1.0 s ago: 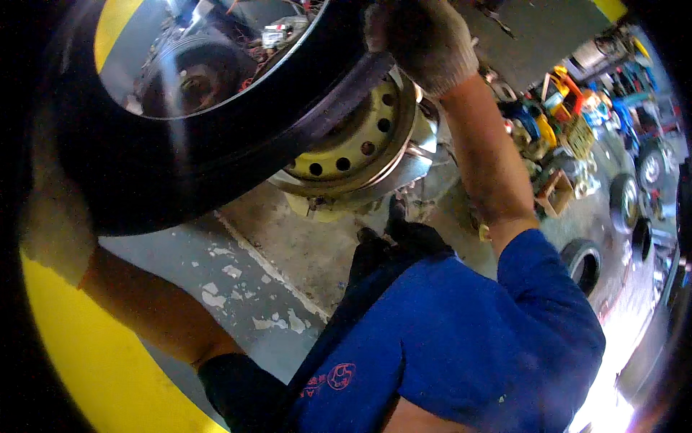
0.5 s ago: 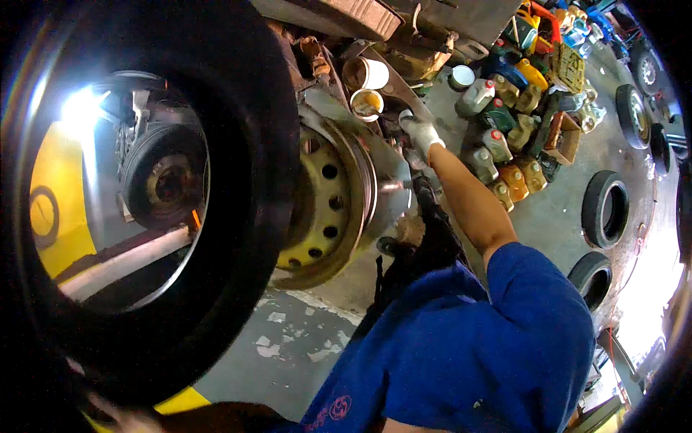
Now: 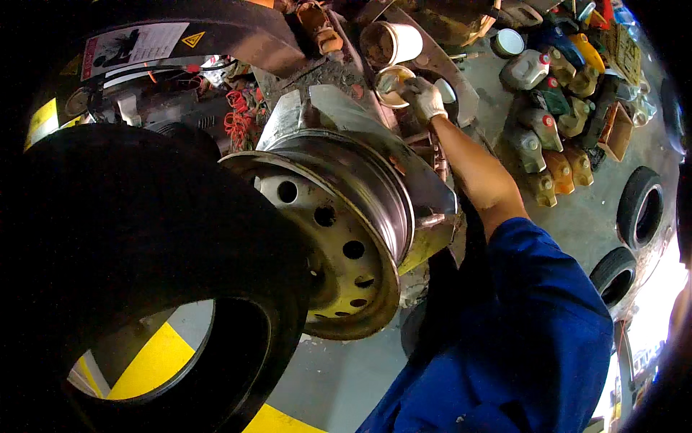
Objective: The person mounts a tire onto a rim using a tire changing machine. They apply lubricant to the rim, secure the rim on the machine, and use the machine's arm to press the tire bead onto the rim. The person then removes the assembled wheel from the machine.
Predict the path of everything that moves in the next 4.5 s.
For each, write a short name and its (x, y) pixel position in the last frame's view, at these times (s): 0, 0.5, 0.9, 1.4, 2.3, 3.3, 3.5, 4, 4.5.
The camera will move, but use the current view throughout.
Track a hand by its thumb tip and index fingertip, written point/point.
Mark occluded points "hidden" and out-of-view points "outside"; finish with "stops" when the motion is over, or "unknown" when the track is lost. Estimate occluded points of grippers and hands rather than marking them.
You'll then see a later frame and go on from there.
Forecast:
black rubber tire: hidden hidden hidden hidden hidden outside outside outside (186, 422)
small lubricant brush: (398, 83) (394, 78) (395, 88) (396, 77) (389, 76) (106, 288) hidden (273, 350) (286, 334)
right hand: (401, 89)/(405, 82) (397, 77)/(400, 75) (395, 84)/(399, 82) (398, 75)/(404, 75) (391, 72)/(396, 69) unknown

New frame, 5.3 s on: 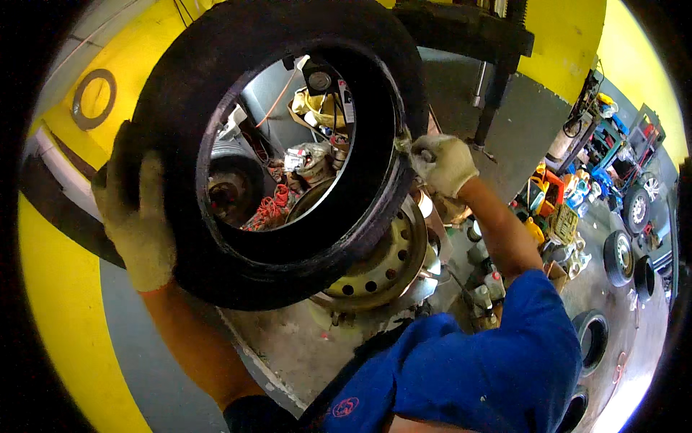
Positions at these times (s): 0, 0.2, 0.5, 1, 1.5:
black rubber tire: (281, 152) (283, 146) (284, 152) (269, 165) (291, 162)
small lubricant brush: (413, 148) (403, 94) (242, 187) (417, 110) (417, 153)
left hand: (149, 153)/(127, 129) (157, 152)/(130, 126) (155, 154)/(127, 131) (163, 153)/(130, 130) (151, 147)/(132, 125)
right hand: (417, 154)/(412, 139) (398, 111)/(395, 99) (310, 218)/(298, 213) (405, 118)/(411, 109) (442, 147)/(440, 146)

